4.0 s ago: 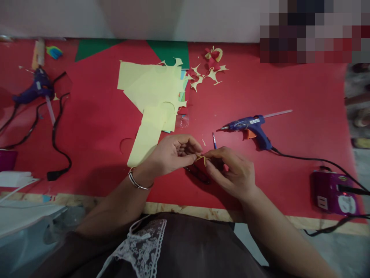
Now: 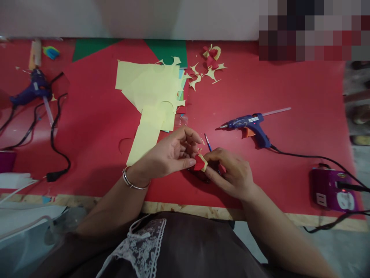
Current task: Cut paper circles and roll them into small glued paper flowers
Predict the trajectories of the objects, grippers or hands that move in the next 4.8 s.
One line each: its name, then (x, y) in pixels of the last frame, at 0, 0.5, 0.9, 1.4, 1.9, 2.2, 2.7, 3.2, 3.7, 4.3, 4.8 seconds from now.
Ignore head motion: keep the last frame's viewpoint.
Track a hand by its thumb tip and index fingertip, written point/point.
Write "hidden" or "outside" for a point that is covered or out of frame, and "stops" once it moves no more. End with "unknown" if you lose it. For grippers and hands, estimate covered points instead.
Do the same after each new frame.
left hand: (197, 164)/(198, 147) (194, 157)/(196, 155) (196, 159)/(195, 158) (195, 158)/(194, 159) (195, 162)/(194, 162) (192, 161)/(192, 162) (192, 161)/(194, 161) (193, 158)/(192, 161) (195, 158)/(192, 162) (194, 161)/(194, 164) (193, 159)/(193, 161)

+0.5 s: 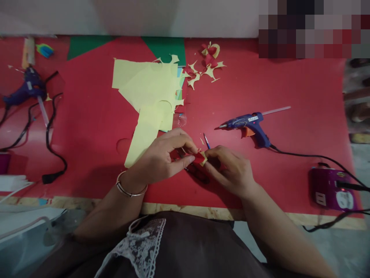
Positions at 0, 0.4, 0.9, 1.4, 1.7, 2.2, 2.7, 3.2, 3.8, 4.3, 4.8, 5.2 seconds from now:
left hand: (193, 157)/(195, 156) (195, 160)/(194, 158) (194, 159)/(193, 160) (194, 162)/(193, 162) (191, 161)/(191, 163) (191, 161)/(193, 162) (192, 159)/(191, 161) (194, 158)/(191, 162) (193, 161)/(193, 164) (193, 159)/(192, 161) (193, 158)/(192, 163) (191, 159)/(189, 165)

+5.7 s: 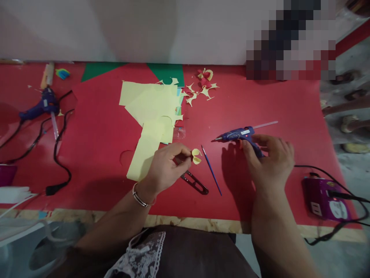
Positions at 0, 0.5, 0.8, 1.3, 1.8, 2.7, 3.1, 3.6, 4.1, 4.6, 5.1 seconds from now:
small red and yellow paper flower: (195, 156) (194, 154) (194, 152) (194, 152) (195, 152) (189, 146) (181, 141) (189, 147) (190, 148) (193, 152) (198, 160)
blue hot glue gun: (240, 136) (238, 137) (229, 138) (227, 139) (226, 139) (233, 136) (240, 137) stops
left hand: (188, 158)/(189, 162) (187, 156)/(191, 161) (188, 155)/(190, 160) (189, 155)/(190, 160) (189, 155)/(191, 161) (186, 149)/(185, 151) (182, 145)/(175, 143) (186, 150)/(183, 152) (186, 152)/(185, 152) (188, 154)/(189, 156) (191, 161)/(194, 163)
right hand: (242, 144)/(248, 140) (239, 146)/(250, 141) (231, 150)/(241, 145) (230, 151)/(240, 150) (231, 151)/(240, 154) (236, 148)/(246, 150) (240, 145)/(246, 146) (199, 161)/(194, 163) (198, 162)/(195, 161) (202, 162)/(200, 163) (207, 166)/(207, 169)

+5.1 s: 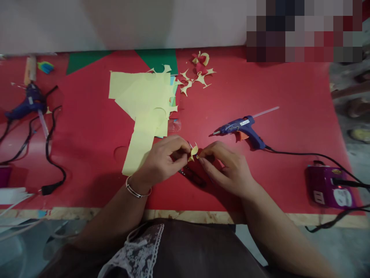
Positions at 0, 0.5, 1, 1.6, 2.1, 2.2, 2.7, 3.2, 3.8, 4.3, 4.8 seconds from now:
small red and yellow paper flower: (193, 153) (194, 155) (194, 154) (193, 155) (193, 158) (193, 158) (194, 161) (192, 154) (197, 156) stops
left hand: (186, 154)/(190, 157) (187, 157)/(190, 159) (186, 157)/(190, 158) (186, 157)/(191, 160) (190, 160)/(189, 158) (191, 161)/(188, 157) (196, 162)/(190, 160) stops
right hand: (203, 159)/(203, 162) (199, 161)/(201, 165) (200, 161)/(202, 165) (200, 161)/(202, 166) (204, 157)/(201, 157) (206, 158)/(202, 156) (200, 164)/(197, 160) (202, 162)/(199, 155) (203, 158)/(202, 157) stops

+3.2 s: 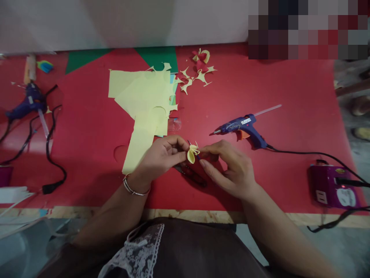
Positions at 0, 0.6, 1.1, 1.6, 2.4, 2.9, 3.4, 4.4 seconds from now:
small red and yellow paper flower: (192, 154) (197, 155) (197, 156) (197, 156) (198, 152) (195, 144) (196, 112) (211, 72)
thin blue pen: (208, 172) (208, 172) (208, 172) (208, 172) (208, 172) (208, 172) (208, 172) (208, 124)
left hand: (195, 157)/(186, 152) (196, 160)/(191, 154) (196, 160)/(191, 155) (195, 159)/(192, 156) (192, 154)/(194, 156) (188, 148)/(190, 148) (188, 129)/(197, 120) (149, 120)/(143, 108)
right hand: (203, 161)/(199, 155) (203, 157)/(202, 156) (203, 157)/(203, 158) (204, 158)/(202, 157) (204, 156)/(201, 157) (207, 153)/(205, 150) (209, 151)/(206, 151) (206, 151)/(204, 153)

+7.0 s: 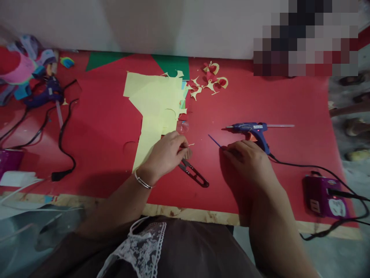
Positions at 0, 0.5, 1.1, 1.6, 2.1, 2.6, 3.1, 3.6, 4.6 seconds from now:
round cardboard template: (187, 153) (199, 158) stops
long yellow paper strip: (149, 139) (150, 146) (163, 143) (162, 159) stops
yellow paper sheet with circular cutouts: (159, 94) (159, 94) (159, 94) (159, 94) (154, 87) (144, 78) (155, 81) stops
large red paper sheet: (113, 107) (113, 107) (113, 107) (113, 107) (113, 107) (113, 107) (113, 107) (119, 113) (113, 129)
left hand: (185, 149)/(187, 151) (159, 133)/(149, 115) (169, 128)/(165, 122) (171, 140)/(171, 137) (151, 103)/(137, 81) (135, 74)/(122, 72) (130, 87)/(111, 74) (112, 117)/(86, 106) (112, 158)/(120, 143)
right hand: (225, 151)/(227, 154) (210, 156)/(208, 155) (206, 158)/(204, 153) (211, 155)/(210, 158) (211, 154)/(211, 156) (213, 152)/(213, 154) stops

